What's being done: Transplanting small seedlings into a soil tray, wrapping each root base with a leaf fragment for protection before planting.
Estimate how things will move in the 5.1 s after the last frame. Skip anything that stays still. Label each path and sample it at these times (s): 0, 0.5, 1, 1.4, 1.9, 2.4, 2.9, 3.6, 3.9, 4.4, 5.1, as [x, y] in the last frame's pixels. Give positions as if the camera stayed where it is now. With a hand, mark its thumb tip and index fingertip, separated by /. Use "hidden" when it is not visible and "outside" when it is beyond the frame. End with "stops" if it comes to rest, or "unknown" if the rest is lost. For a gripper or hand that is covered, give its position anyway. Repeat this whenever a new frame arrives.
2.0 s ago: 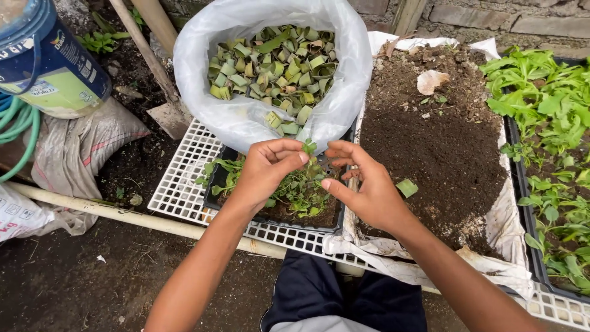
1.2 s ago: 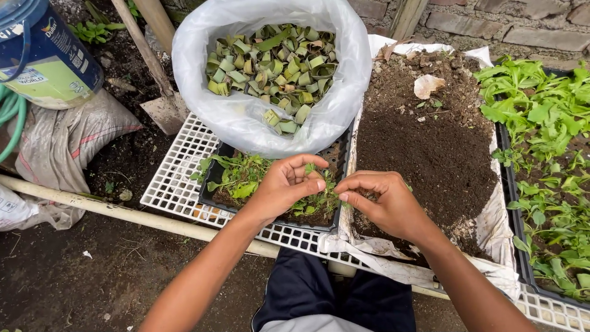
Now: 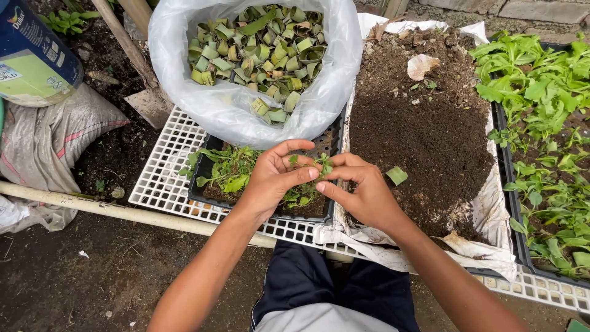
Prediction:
small green seedling: [322, 164] [296, 147] [318, 156] [325, 172] [334, 178] [337, 181] [339, 187] [347, 191] [365, 180] [360, 165] [356, 168]
left hand: [319, 172]/[314, 144] [288, 157]/[281, 126] [308, 164]/[306, 143] [326, 183]/[334, 160] [336, 179]/[339, 179] [335, 190]/[338, 167] [347, 191]/[354, 172] [363, 201]/[368, 182] [371, 185]/[376, 175] [370, 170]/[372, 169] [365, 171]/[368, 168]
right hand: [319, 187]/[317, 175] [310, 172]/[304, 158] [328, 161]/[316, 165] [336, 170]/[326, 175] [353, 175]/[344, 158] [355, 178]/[345, 172] [360, 184]/[355, 181] [370, 194]/[366, 186] [386, 183]/[381, 178] [446, 174]/[447, 146] [475, 143]/[469, 129]

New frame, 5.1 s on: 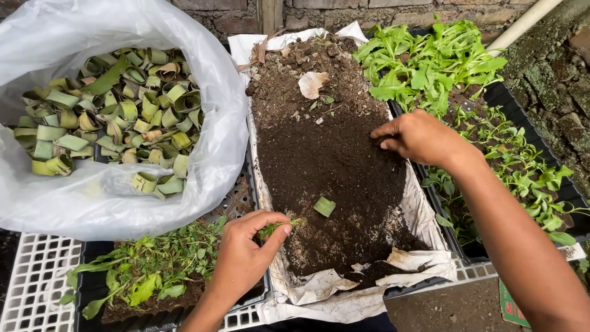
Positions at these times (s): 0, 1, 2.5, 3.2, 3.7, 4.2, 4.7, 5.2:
small green seedling: [277, 227] [280, 200] [310, 221] [308, 219] [303, 217] [298, 222] [302, 222] [305, 222]
rolled green leaf ring: [324, 207] [324, 207] [318, 224] [316, 229] [314, 232] [311, 234] [313, 229] [317, 228]
left hand: [288, 229]/[290, 221] [285, 197]/[291, 194] [308, 225]/[309, 223] [308, 223]/[308, 221] [305, 228]/[309, 216] [301, 229]/[307, 224] [305, 224]/[309, 227] [309, 231]/[316, 224]
right hand: [385, 150]/[375, 136] [325, 237]/[320, 208] [341, 147]/[343, 146] [339, 164]/[328, 180] [352, 168]/[334, 188] [350, 176]/[346, 160] [331, 238]/[316, 229] [338, 238]/[324, 230]

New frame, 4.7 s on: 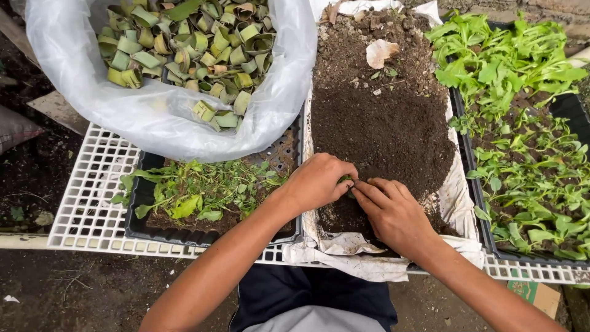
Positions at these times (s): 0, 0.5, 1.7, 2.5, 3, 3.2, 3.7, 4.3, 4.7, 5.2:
small green seedling: [346, 181] [349, 181] [346, 177] [347, 180] [365, 180] [366, 177] [361, 171] [346, 155] [350, 149] [364, 164]
rolled green leaf ring: [351, 192] [355, 192] [354, 190] [364, 186] [369, 184] [363, 188] [354, 184] [365, 176] [362, 171] [364, 181]
left hand: [347, 184]/[351, 187] [352, 190]/[359, 186] [346, 183]/[356, 178] [348, 182]/[357, 176] [347, 183]/[355, 180] [349, 184]/[353, 184] [350, 193]/[358, 171] [367, 187]/[375, 164] [362, 182]/[369, 158] [363, 200]/[370, 174]
right hand: [368, 204]/[355, 192] [375, 205]/[363, 195] [381, 185]/[376, 162] [366, 228]/[358, 184] [379, 219]/[372, 189] [377, 218]/[373, 193] [381, 203]/[371, 174] [397, 187]/[390, 184] [387, 178]/[384, 158] [376, 174]/[372, 170]

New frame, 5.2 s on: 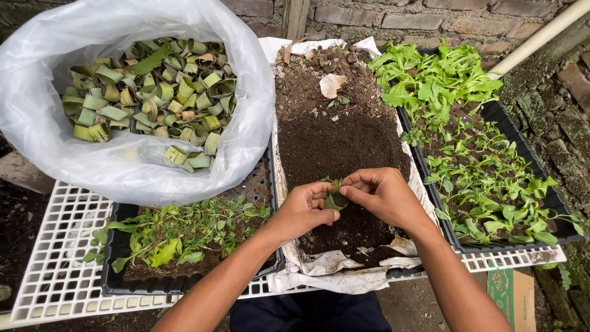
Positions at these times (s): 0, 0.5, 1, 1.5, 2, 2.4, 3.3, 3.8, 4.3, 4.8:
small green seedling: [333, 184] [332, 181] [332, 182] [330, 184] [334, 184] [335, 189] [335, 189] [371, 155] hidden hidden
rolled green leaf ring: [335, 200] [331, 197] [333, 198] [332, 199] [332, 200] [330, 203] [338, 203] [383, 164] hidden hidden
left hand: [337, 218]/[340, 193] [337, 213]/[337, 188] [338, 212]/[336, 188] [341, 214]/[340, 191] [341, 216]/[342, 192] [339, 219]/[344, 195] [336, 216]/[340, 190] [338, 215]/[335, 179] [334, 213]/[327, 186] [344, 216]/[351, 205]
right hand: [344, 192]/[340, 189] [369, 163]/[368, 150] [354, 229]/[347, 222] [343, 195]/[333, 188] [342, 194]/[334, 178] [333, 202]/[326, 187] [336, 212]/[331, 188] [382, 175]/[376, 159] [430, 124]/[428, 123] [375, 138]/[371, 135]

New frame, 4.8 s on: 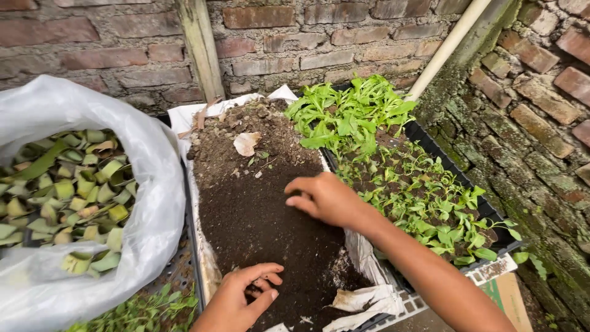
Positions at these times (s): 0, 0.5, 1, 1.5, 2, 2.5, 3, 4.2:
left hand: [275, 287]/[284, 269] [273, 267]/[268, 238] [266, 215]/[251, 188] [267, 222]/[265, 219] [273, 236]/[269, 235] [272, 235]/[269, 236] [276, 237]/[273, 236] [274, 221]/[269, 222]
right hand: [291, 195]/[289, 191] [278, 196]/[280, 181] [282, 187]/[293, 174] [306, 161]/[309, 163] [300, 135]/[300, 147] [261, 178]/[260, 176] [271, 161]/[266, 153] [258, 181]/[271, 186]

